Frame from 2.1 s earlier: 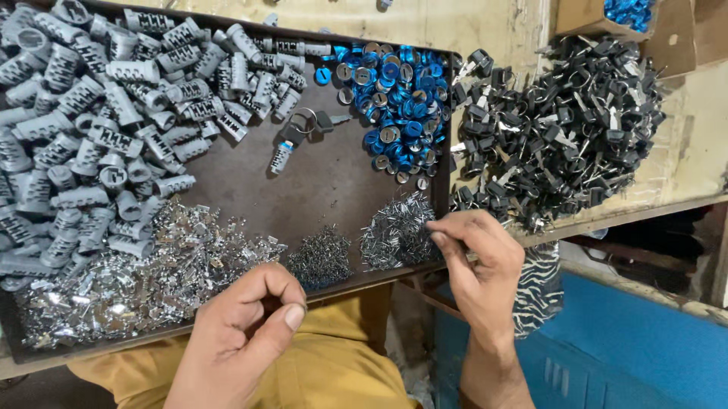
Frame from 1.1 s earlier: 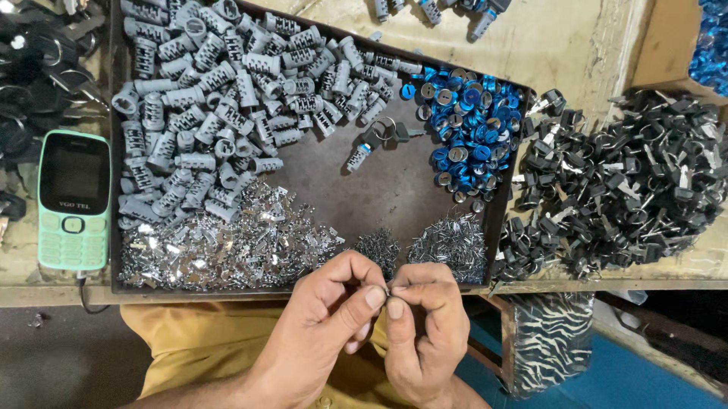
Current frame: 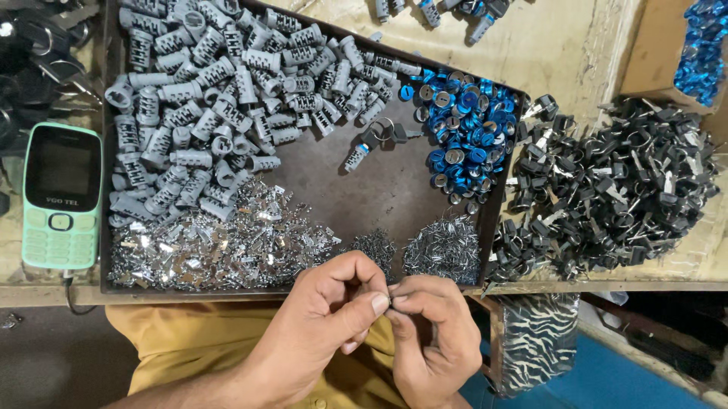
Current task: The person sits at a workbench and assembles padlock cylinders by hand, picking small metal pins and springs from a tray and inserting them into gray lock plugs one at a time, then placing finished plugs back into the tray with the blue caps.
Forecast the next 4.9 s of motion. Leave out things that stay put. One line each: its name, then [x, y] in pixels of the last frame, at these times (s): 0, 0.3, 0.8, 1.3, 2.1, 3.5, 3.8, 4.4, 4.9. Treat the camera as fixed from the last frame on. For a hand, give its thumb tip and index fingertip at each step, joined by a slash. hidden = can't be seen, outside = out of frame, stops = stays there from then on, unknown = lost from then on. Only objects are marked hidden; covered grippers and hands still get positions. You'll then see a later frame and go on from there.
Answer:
small metal shutter piece: [389, 300] [407, 301] [449, 300] [464, 284] [406, 275] [323, 298] hidden hidden hidden
thin metal pin: [392, 301] [411, 297] [441, 291] [467, 285] [410, 274] hidden hidden hidden hidden
left hand: [384, 300]/[377, 305] [401, 302]/[394, 306] [444, 302]/[437, 304] [463, 285]/[456, 284] [402, 274]/[394, 280] [323, 306]/[309, 304] [321, 312]/[297, 306] [324, 312]/[330, 303] [297, 303]/[292, 290]
right hand: [390, 302]/[403, 297] [407, 304]/[420, 301] [446, 303]/[461, 299] [462, 290]/[475, 285] [428, 263]/[438, 247] [345, 296]/[336, 274] [343, 295]/[335, 282] [333, 290]/[363, 284] [440, 155]/[435, 140]

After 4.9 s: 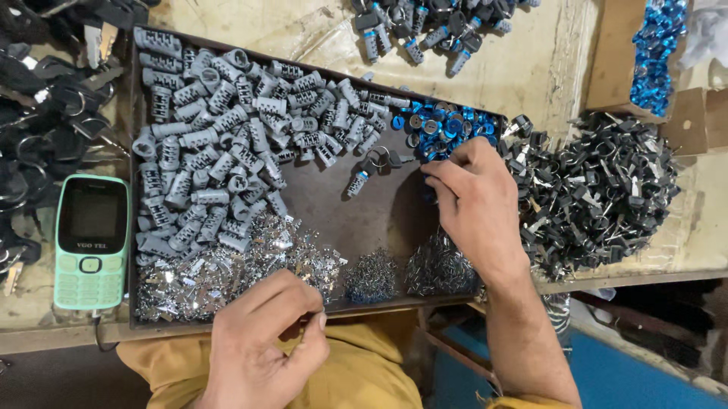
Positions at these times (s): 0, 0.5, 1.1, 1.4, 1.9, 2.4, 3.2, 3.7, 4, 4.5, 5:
key pair on a ring with a blue-capped plug: [377, 159] [377, 159] [377, 159] [377, 159] [376, 297] [366, 321] [371, 298] [386, 303] [371, 330] [368, 322] [365, 314]
gray lock plug: hidden [360, 310] [332, 299] [319, 294] [318, 286] [341, 318] [318, 321] [346, 338] [324, 325] [334, 343] [322, 342]
blue metal cap: hidden [374, 303] [345, 298] [329, 295] [332, 290] [348, 319] [329, 326] [354, 341] [338, 331] [341, 344] [334, 336]
left hand: [319, 324]/[314, 312] [356, 323]/[351, 315] [358, 331]/[361, 300] [325, 301]/[329, 285] [324, 299]/[330, 278] [334, 326]/[349, 305] [324, 321]/[331, 320] [342, 335]/[353, 338] [336, 339]/[333, 318] [341, 351]/[337, 333] [290, 364]/[269, 284]
right hand: [435, 179]/[430, 166] [377, 317]/[385, 293] [340, 343]/[356, 309] [415, 208]/[429, 165] [376, 309]/[379, 286] [374, 322]/[387, 261] [347, 343]/[340, 311] [329, 375]/[364, 320] [369, 335]/[357, 302] [358, 340]/[334, 299] [345, 353]/[340, 328]

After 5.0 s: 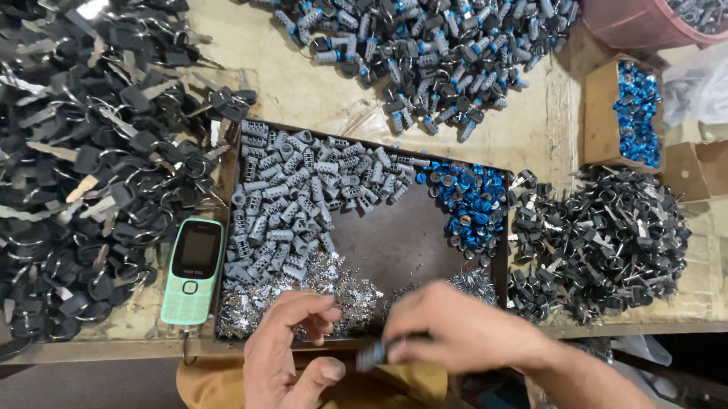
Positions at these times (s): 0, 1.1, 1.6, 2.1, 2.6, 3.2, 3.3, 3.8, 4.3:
small metal shutter piece: hidden hidden [376, 354] hidden hidden [378, 329] [382, 328] [387, 330] [383, 326]
left hand: [351, 360]/[331, 300] [343, 346]/[334, 330] [364, 358]/[361, 359] [342, 334]/[337, 341] [349, 331]/[344, 337] [375, 329]/[371, 336] [375, 331]/[373, 337] [380, 331]/[379, 336] [379, 330]/[377, 332]
right hand: [390, 366]/[384, 347] [367, 328]/[366, 316] [374, 357]/[386, 335] [373, 258]/[375, 250] [370, 255]/[372, 249] [386, 331]/[389, 321] [389, 329]/[395, 320] [397, 333]/[396, 319] [472, 306]/[471, 287]

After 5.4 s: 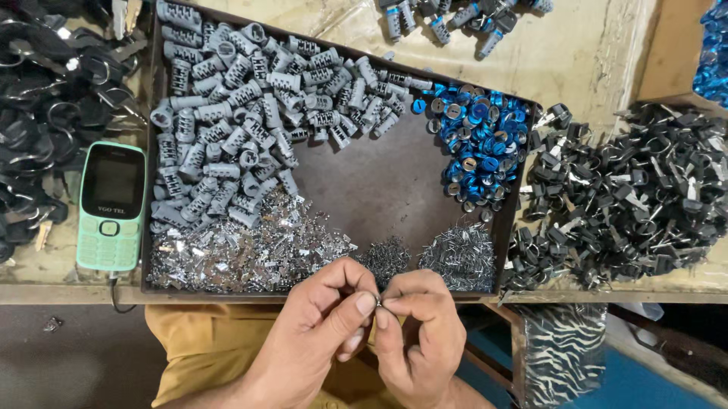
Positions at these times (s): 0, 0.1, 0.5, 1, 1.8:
small metal shutter piece: [378, 300] [376, 299] [374, 302] [325, 283] [338, 284]
left hand: [368, 297]/[369, 305] [367, 296]/[368, 305] [369, 303]/[362, 305] [320, 283]/[315, 286] [330, 286]/[323, 293]
right hand: [382, 305]/[397, 299] [381, 305]/[396, 298] [377, 309]/[390, 305] [367, 193]/[373, 177] [356, 287]/[348, 264]

